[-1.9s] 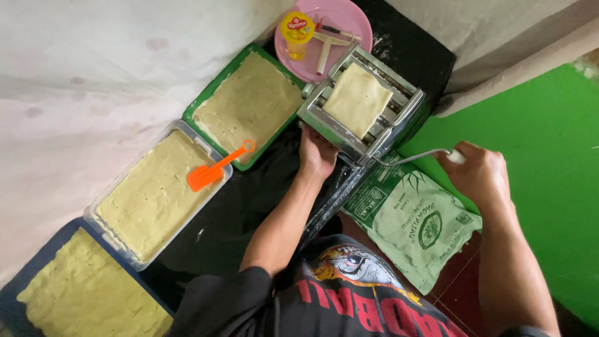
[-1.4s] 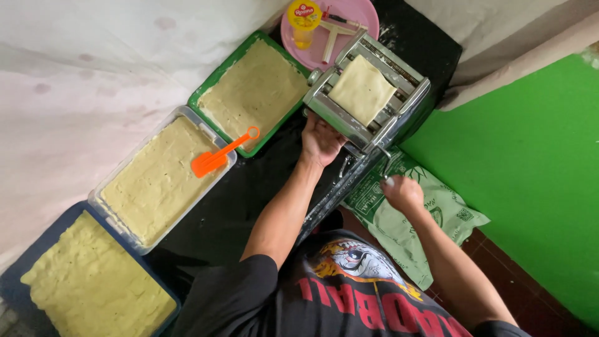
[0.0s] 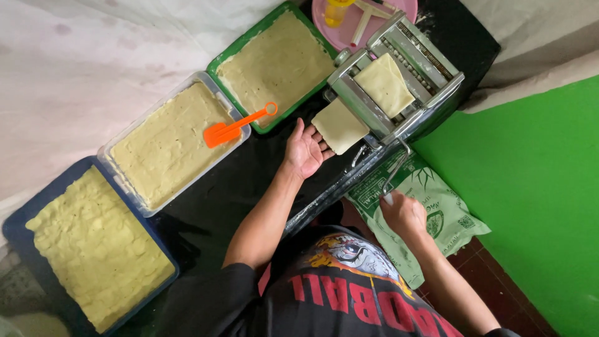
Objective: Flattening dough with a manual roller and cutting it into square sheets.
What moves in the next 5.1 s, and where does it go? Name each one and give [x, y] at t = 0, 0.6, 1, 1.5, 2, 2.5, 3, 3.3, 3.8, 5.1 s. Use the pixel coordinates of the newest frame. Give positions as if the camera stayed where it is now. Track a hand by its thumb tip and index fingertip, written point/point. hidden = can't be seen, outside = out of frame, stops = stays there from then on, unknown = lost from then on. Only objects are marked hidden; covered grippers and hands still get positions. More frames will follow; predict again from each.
flat dough sheet: [344, 124] [343, 129] [338, 129] [335, 128] [334, 128] [315, 126] [317, 126] [313, 130] [309, 135] [257, 171]
metal roller crank with white grip: [396, 169] [449, 159] [428, 144] [400, 170] [436, 162] [440, 134] [400, 162] [423, 160] [415, 148] [408, 119]
left hand: [299, 119]/[327, 118] [296, 128]/[321, 129] [292, 129]/[315, 129] [290, 132]/[308, 131] [288, 144]/[291, 135] [338, 100]/[359, 97] [343, 92]/[359, 92] [340, 88]/[359, 88] [342, 84]/[362, 86] [231, 183]/[237, 172]
right hand: [382, 196]/[391, 201] [465, 167]/[485, 178] [443, 142]/[451, 151] [384, 201]/[395, 205] [441, 185]/[462, 193] [461, 128]/[472, 136] [385, 189]/[395, 194] [423, 185]/[445, 191] [427, 145]/[439, 153] [436, 154]/[454, 141]

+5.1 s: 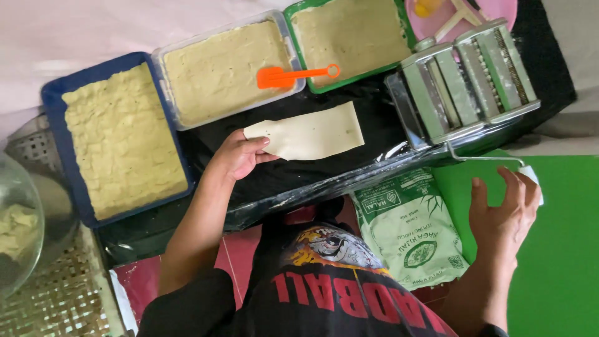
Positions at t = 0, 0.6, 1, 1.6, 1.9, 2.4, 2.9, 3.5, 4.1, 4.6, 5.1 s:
flat dough sheet: [307, 134] [234, 150] [248, 147] [232, 155] stops
orange plastic spatula: [295, 75] [295, 75] [295, 75] [295, 75] [284, 75] [284, 68] [252, 152] [228, 153] [228, 153] [244, 152] [236, 151]
left hand: [266, 139]/[274, 131] [200, 157]/[209, 150] [211, 151]/[213, 146] [208, 156]/[207, 152] [203, 161]/[202, 147] [205, 170]/[204, 165] [206, 155]/[209, 153] [218, 148]/[218, 140] [216, 144]/[219, 141] [211, 152]/[218, 148] [209, 166]/[212, 164]
right hand: [477, 185]/[501, 178] [360, 183]/[369, 173] [297, 178]/[301, 167] [304, 84]/[286, 68] [306, 79]/[297, 74] [300, 73]/[292, 63] [250, 156]/[254, 153] [227, 160]/[238, 163] [226, 159]/[237, 159] [244, 153]/[245, 149] [233, 156]/[236, 153]

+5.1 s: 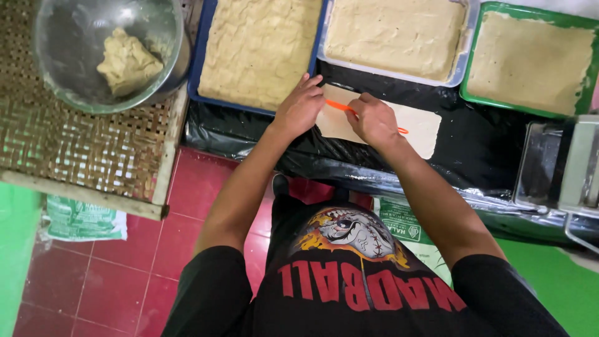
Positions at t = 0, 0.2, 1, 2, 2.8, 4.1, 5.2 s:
orange plastic spatula: [352, 110] [349, 111] [347, 113] [361, 118] [412, 131] [443, 121] [356, 95]
left hand: [315, 107]/[317, 107] [316, 106]/[317, 107] [317, 108]/[320, 107] [317, 111]/[320, 111] stops
right hand: [347, 113]/[350, 111] [345, 113]/[347, 112] [345, 116]/[347, 114] [363, 122]/[367, 122] [413, 136]/[415, 133] [441, 124]/[443, 119] [354, 99]/[356, 96]

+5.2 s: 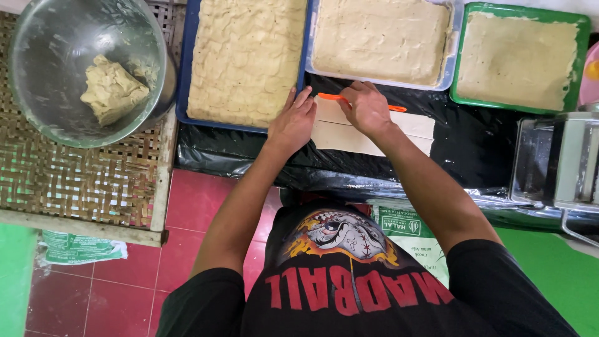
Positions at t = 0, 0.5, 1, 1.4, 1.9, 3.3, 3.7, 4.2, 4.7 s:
orange plastic spatula: [343, 98] [339, 98] [350, 99] [377, 103] [449, 108] [324, 145] [322, 146] [321, 145] [330, 149]
left hand: [308, 119]/[312, 103] [309, 118]/[312, 101] [309, 118]/[312, 102] [309, 118]/[312, 102] [308, 117]/[312, 102] [299, 131]/[304, 130] [296, 131]/[302, 130] [304, 132]/[303, 129] [304, 133]/[304, 129]
right hand: [340, 102]/[343, 99] [338, 100]/[340, 99] [349, 103]/[351, 101] [377, 107]/[379, 103] [443, 111]/[446, 106] [325, 147]/[325, 144] [322, 149]/[323, 146] [322, 149]/[322, 145] [333, 153]/[333, 150]

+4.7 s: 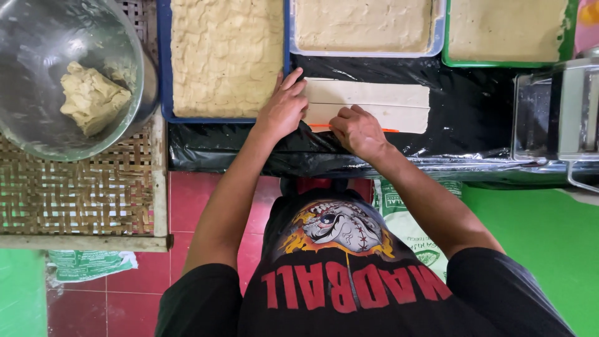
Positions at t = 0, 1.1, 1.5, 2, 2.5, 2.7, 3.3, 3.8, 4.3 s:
orange plastic spatula: [330, 126] [402, 132] [435, 134] [469, 133] [435, 121] [379, 119] [342, 92] [338, 89] [337, 125]
left hand: [301, 114]/[301, 109] [319, 115]/[320, 111] [323, 117]/[325, 113] [322, 118]/[325, 112] [311, 110]/[318, 103] [314, 105]/[326, 89] [321, 102]/[326, 88] [319, 103]/[323, 89] [319, 99]/[321, 90]
right hand: [334, 130]/[334, 127] [405, 135]/[406, 132] [437, 138]/[438, 134] [473, 138]/[474, 133] [430, 124]/[436, 126] [376, 120]/[381, 120] [339, 91]/[346, 99] [335, 89]/[343, 94] [333, 121]/[341, 127]

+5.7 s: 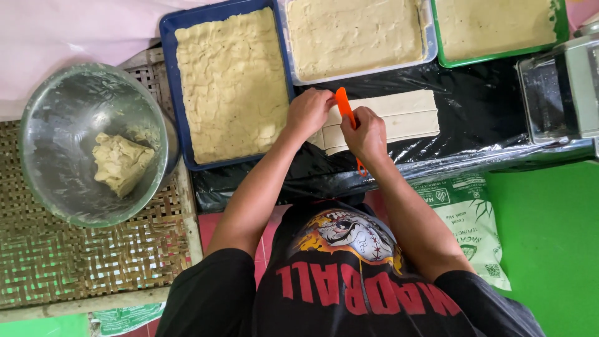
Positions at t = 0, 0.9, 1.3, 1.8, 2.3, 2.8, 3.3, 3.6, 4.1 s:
orange plastic spatula: [350, 118] [355, 117] [350, 115] [351, 115] [351, 115] [351, 118] [359, 155] [371, 158] [375, 115]
left hand: [335, 102]/[331, 102] [317, 100]/[328, 92] [322, 100]/[338, 89] [328, 100]/[338, 88] [329, 100]/[339, 89] [330, 100]/[340, 90] [327, 100]/[341, 90] [324, 100]/[340, 90] [342, 99]/[361, 88]
right hand: [346, 116]/[355, 122] [351, 114]/[358, 121] [347, 113]/[354, 119] [347, 113]/[354, 119] [348, 113]/[354, 118] [348, 115]/[355, 120] [355, 152]/[363, 155] [367, 158]/[374, 164] [371, 114]/[379, 118]

